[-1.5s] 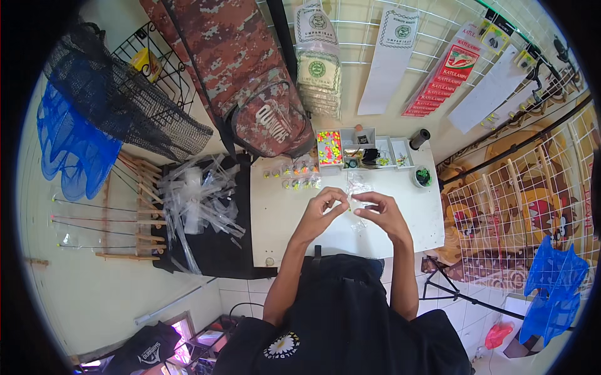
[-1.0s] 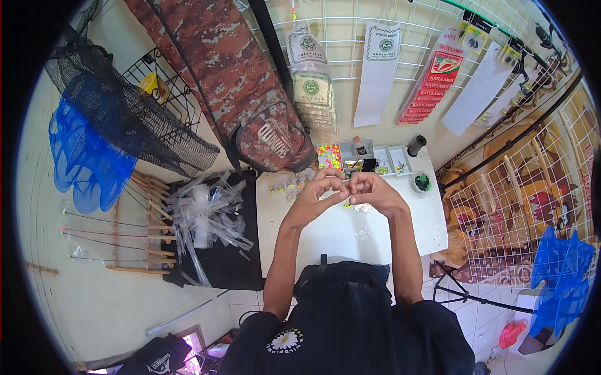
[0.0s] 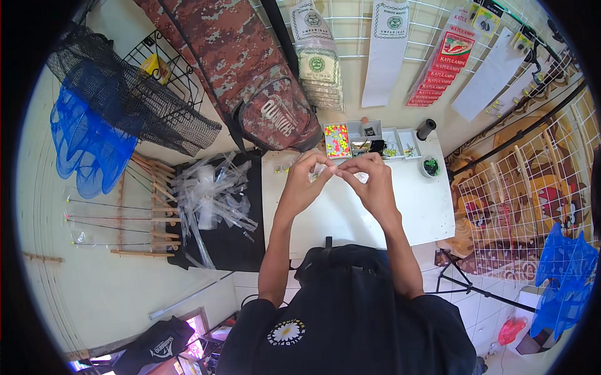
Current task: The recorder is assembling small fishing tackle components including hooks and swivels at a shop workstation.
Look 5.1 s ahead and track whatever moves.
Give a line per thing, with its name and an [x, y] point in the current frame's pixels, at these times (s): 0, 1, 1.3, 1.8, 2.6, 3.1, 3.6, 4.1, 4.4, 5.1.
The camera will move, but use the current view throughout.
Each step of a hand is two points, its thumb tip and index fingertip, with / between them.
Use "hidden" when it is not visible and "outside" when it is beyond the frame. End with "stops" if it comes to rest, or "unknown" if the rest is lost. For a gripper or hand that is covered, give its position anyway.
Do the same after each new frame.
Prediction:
hook rig with yellow beads: [337, 172] [335, 180] [337, 182] [335, 178] [337, 184] [334, 182] [337, 183] [340, 180] [342, 184] [343, 189]
right hand: [340, 175]/[342, 169] [341, 182]/[342, 178] [341, 182]/[340, 178] [341, 177]/[341, 169] [337, 183]/[335, 179] [339, 180]/[339, 176] [340, 182]/[339, 178] [346, 178]/[341, 171] [344, 182]/[339, 179] [341, 183]/[339, 186]

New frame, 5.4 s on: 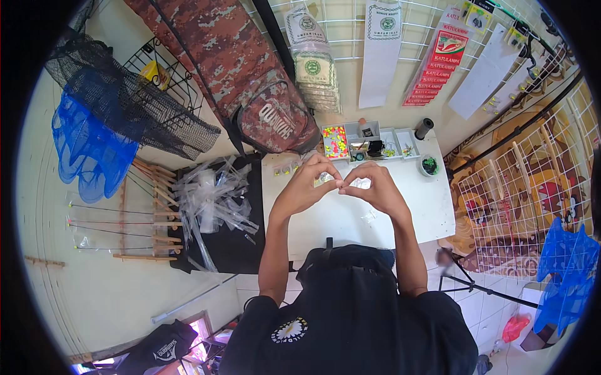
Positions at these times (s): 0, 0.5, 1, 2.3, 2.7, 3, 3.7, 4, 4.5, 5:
hook rig with yellow beads: [341, 188] [365, 191] [409, 210] [407, 194] [411, 195] [416, 194] [416, 194] [413, 196] stops
small clear zip bag: [368, 217] [368, 217] [370, 218] [398, 197] [411, 199] [417, 196] [422, 193] stops
left hand: [342, 186]/[337, 181] [351, 187]/[349, 179] [374, 228]/[367, 212] [396, 204]/[390, 192] [409, 205]/[403, 191] [415, 204]/[410, 189] [419, 200]/[416, 187] [419, 199]/[414, 186] unknown
right hand: [342, 190]/[344, 185] [370, 193]/[370, 190] [409, 211]/[411, 210] [413, 193]/[411, 191] [415, 195]/[415, 192] [420, 194]/[420, 191] [424, 194]/[423, 190] [428, 192]/[427, 187] [429, 196]/[428, 188] [421, 205]/[421, 194]

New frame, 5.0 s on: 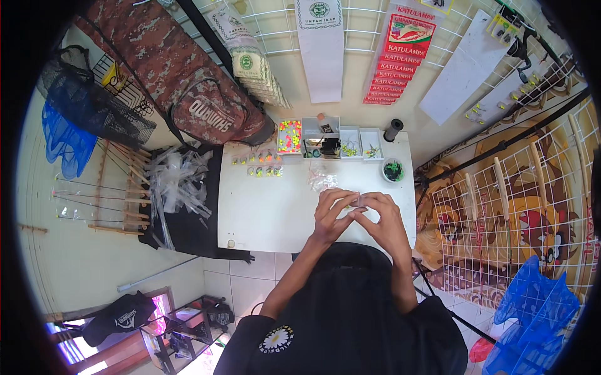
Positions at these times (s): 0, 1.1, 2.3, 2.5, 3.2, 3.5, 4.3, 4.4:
right hand: [356, 214]/[358, 202] [378, 203]/[380, 190] [381, 200]/[384, 194] [386, 198]/[390, 195] [378, 200]/[385, 198] [373, 205]/[381, 200] [388, 207]/[392, 194] [386, 209]/[393, 196]

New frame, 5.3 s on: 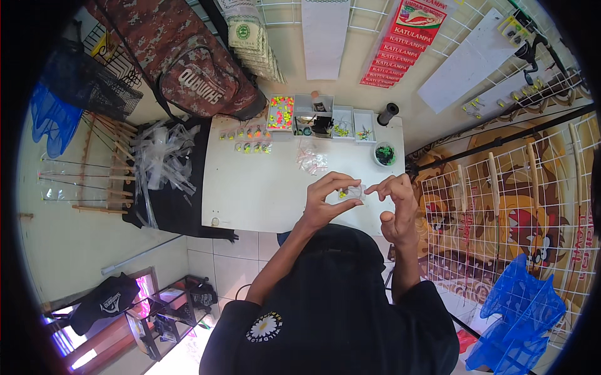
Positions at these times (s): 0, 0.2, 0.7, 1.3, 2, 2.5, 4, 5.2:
right hand: [378, 220]/[382, 188] [372, 229]/[379, 190] [360, 242]/[369, 197] [380, 236]/[385, 193] [386, 233]/[386, 191] [373, 228]/[374, 188] [421, 219]/[415, 183] [410, 211]/[404, 180]

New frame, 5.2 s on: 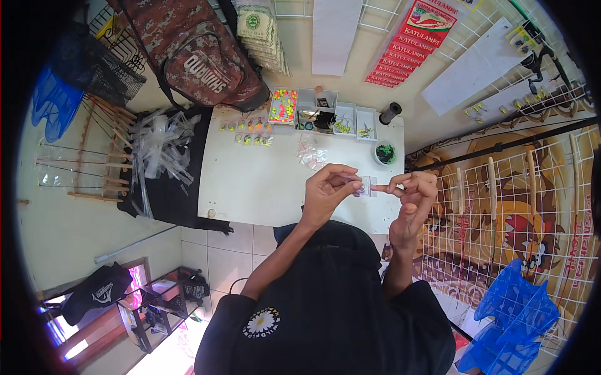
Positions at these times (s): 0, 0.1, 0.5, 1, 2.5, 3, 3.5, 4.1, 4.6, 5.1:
hook rig with yellow beads: hidden hidden [352, 189] [351, 191] [354, 193] [351, 192] [348, 193] [343, 180] [341, 192] [332, 201]
small clear zip bag: [364, 186] [365, 186] [363, 189] [361, 191] [364, 193] [366, 196] [360, 194] [350, 179] [345, 188] [334, 195]
left hand: [356, 185]/[353, 172] [357, 186]/[355, 173] [365, 197]/[362, 174] [364, 199]/[361, 173] [367, 198]/[371, 181] [367, 200]/[372, 186] [364, 199]/[367, 184] [355, 183]/[354, 175] [347, 180]/[346, 179] [334, 188]/[334, 185]
right hand: [412, 208]/[406, 178] [409, 208]/[405, 178] [402, 206]/[399, 174] [399, 201]/[394, 175] [397, 188]/[395, 175] [399, 183]/[393, 173] [409, 174]/[405, 171] [365, 181]/[367, 179] [355, 186]/[357, 182] [345, 190]/[347, 188]

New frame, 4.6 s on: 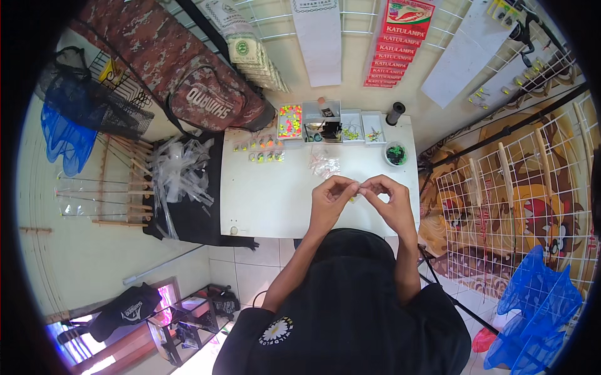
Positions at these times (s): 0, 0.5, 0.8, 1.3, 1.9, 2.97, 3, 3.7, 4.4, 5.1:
hook rig with yellow beads: [352, 199] [344, 208] [325, 210] [269, 199] [248, 179] [248, 160] stops
small clear zip bag: [355, 194] [345, 202] [325, 205] [269, 193] [246, 174] [248, 158] stops
left hand: [356, 186]/[356, 185] [345, 195]/[345, 192] [325, 197]/[325, 195] [271, 194]/[270, 187] [248, 179]/[248, 177] [249, 177]/[252, 165] [249, 177]/[252, 165] [251, 175]/[254, 163] [252, 185]/[252, 169] [290, 214]/[285, 191]
right hand: [364, 191]/[366, 187] [356, 196]/[358, 193] [335, 197]/[338, 194] [276, 186]/[280, 183] [254, 172]/[258, 172] [275, 189]/[272, 183] [275, 189]/[272, 183] [277, 189]/[274, 184] [278, 190]/[275, 186] [330, 202]/[328, 197]

